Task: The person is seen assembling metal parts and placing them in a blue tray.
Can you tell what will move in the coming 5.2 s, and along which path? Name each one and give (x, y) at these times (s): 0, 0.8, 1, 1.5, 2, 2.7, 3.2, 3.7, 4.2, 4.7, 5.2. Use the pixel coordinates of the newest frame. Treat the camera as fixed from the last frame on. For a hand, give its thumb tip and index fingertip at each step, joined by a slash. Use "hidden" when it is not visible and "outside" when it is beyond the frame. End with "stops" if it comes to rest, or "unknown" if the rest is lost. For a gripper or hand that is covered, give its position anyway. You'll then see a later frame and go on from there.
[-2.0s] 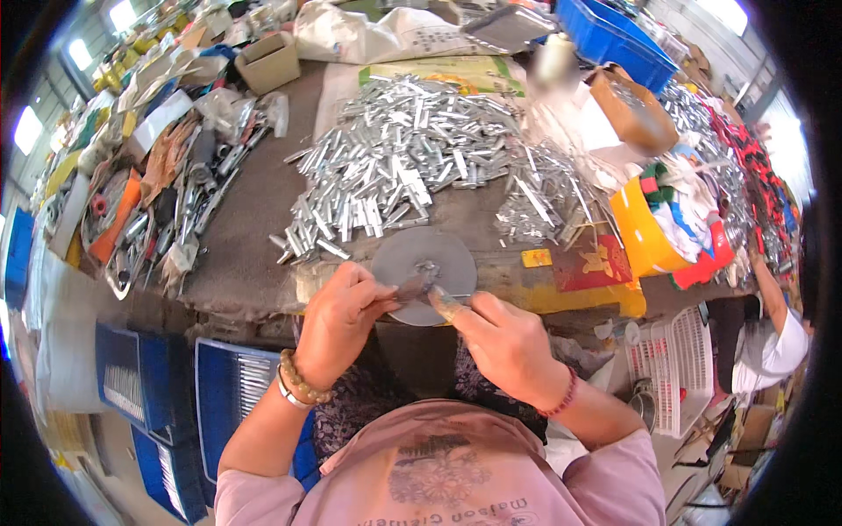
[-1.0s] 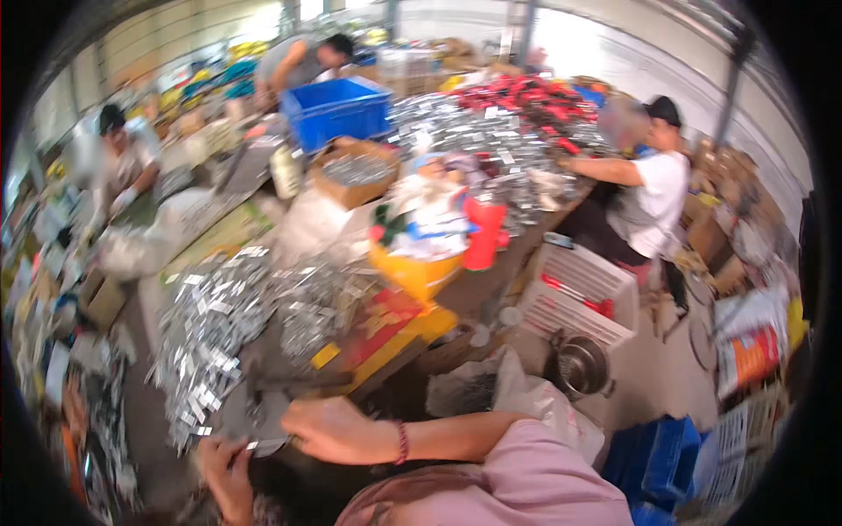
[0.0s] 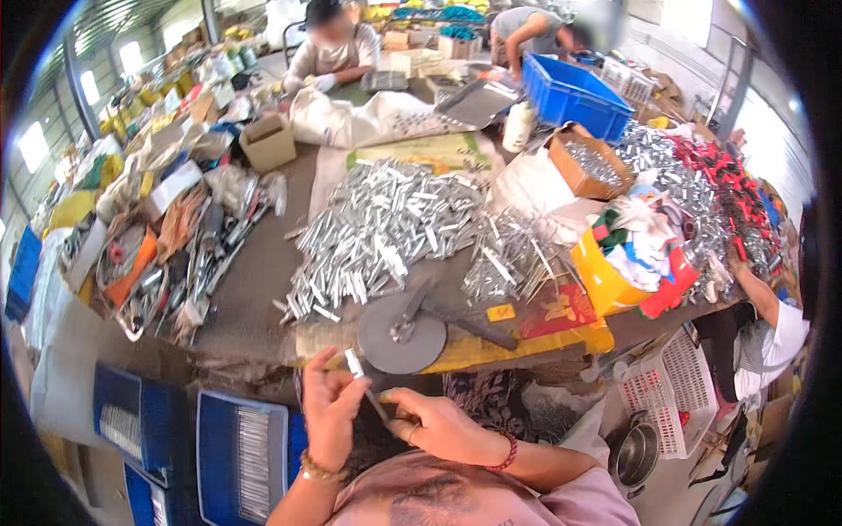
assembled metal sleeve with rod: (362, 377) (264, 447) (253, 423) hidden hidden hidden hidden hidden hidden hidden hidden
silver metal sleeve: hidden hidden hidden hidden hidden (359, 340) (369, 347) (379, 350) (383, 351) stops
thin metal rod: hidden hidden hidden hidden hidden hidden (436, 327) (398, 352) (399, 351) (420, 351) (419, 350)
left hand: (361, 383)/(331, 349) (259, 443)/(246, 443) (250, 424)/(239, 425) (233, 415)/(224, 420) (296, 330)/(275, 285) (360, 359)/(353, 332) (369, 358)/(363, 346) (372, 359)/(370, 346) stops
right hand: (392, 422)/(386, 401) (439, 340)/(440, 308) (439, 340)/(441, 306) (429, 352)/(422, 318) (421, 361)/(411, 329) (542, 286)/(543, 283) (460, 337)/(459, 330) (424, 359)/(421, 356) (417, 351)/(414, 349) (483, 304)/(479, 300) (461, 318)/(458, 309)

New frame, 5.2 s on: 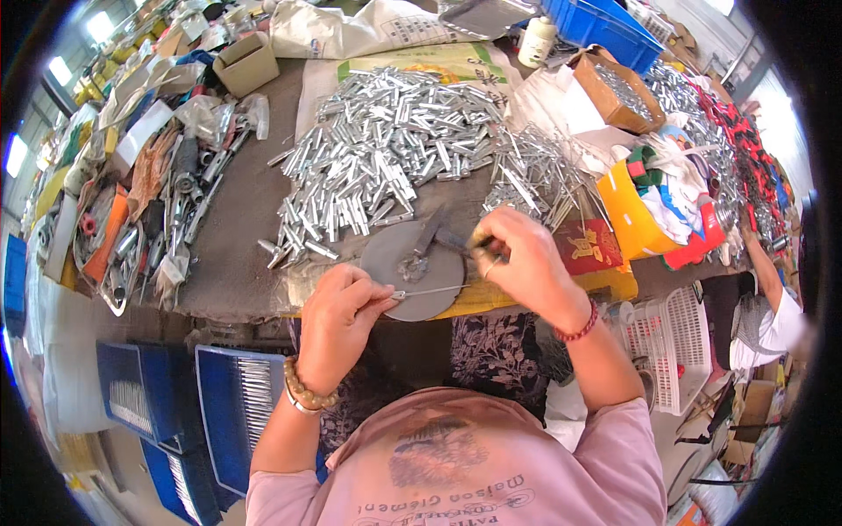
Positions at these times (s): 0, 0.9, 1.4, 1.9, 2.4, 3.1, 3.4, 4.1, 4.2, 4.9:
hammer with dark handle: (458, 243) (458, 243) (458, 243) (462, 258) (424, 277) (436, 260) (461, 252) stops
silver metal sleeve: (396, 295) (380, 287) (372, 283) (394, 288) (394, 290) (397, 290) (399, 300) (389, 296) (378, 307) (260, 385)
thin metal rod: (434, 291) (411, 284) (400, 281) (428, 285) (416, 289) (429, 286) (429, 300) (409, 337) (399, 349) (257, 401)
left hand: (387, 303)/(382, 294) (381, 303)/(379, 294) (368, 290)/(358, 283) (381, 298)/(376, 289) (386, 301)/(384, 290) (389, 302)/(386, 290) (389, 308)/(389, 292) (389, 321)/(365, 283) (383, 327)/(355, 293) (269, 389)/(254, 387)
right hand: (482, 254)/(480, 245) (402, 300)/(378, 272) (437, 275)/(433, 256) (475, 289)/(466, 255) (470, 309)/(438, 283) (465, 294)/(441, 259) (461, 302)/(454, 286) (417, 366)/(413, 345) (406, 371)/(401, 345) (439, 286)/(442, 242)

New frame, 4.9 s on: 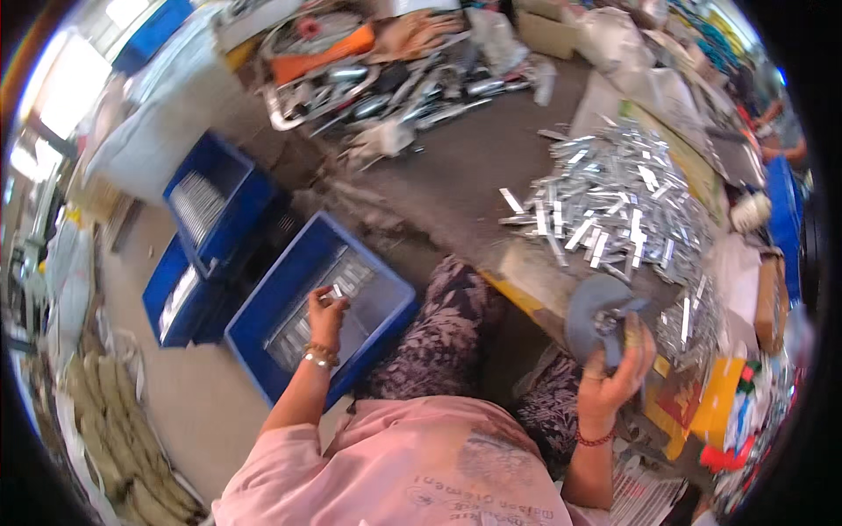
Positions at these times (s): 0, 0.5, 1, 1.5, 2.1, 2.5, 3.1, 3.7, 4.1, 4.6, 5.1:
silver metal sleeve: (337, 291) (330, 269) hidden hidden hidden hidden hidden hidden hidden hidden hidden
silver metal sleeve: hidden hidden hidden (491, 206) (556, 303) (560, 306) (569, 316) (565, 321) stops
thin metal rod: hidden hidden hidden hidden hidden hidden (673, 355) (583, 337) (578, 340) stops
left hand: (343, 300)/(329, 287) (333, 272)/(318, 267) (318, 250)/(306, 251) (472, 209)/(490, 195) (542, 303)/(553, 294) (547, 306)/(556, 298) (564, 321)/(566, 310) (555, 324)/(558, 312) stops
right hand: (594, 346)/(623, 316) (600, 347)/(629, 321) (583, 346)/(607, 317) (580, 362)/(593, 341) (596, 393)/(616, 379) (686, 369)/(702, 359) (666, 363)/(678, 348) (595, 355)/(597, 358) (589, 362)/(592, 357) (586, 356)/(586, 351) (645, 344)/(650, 342)

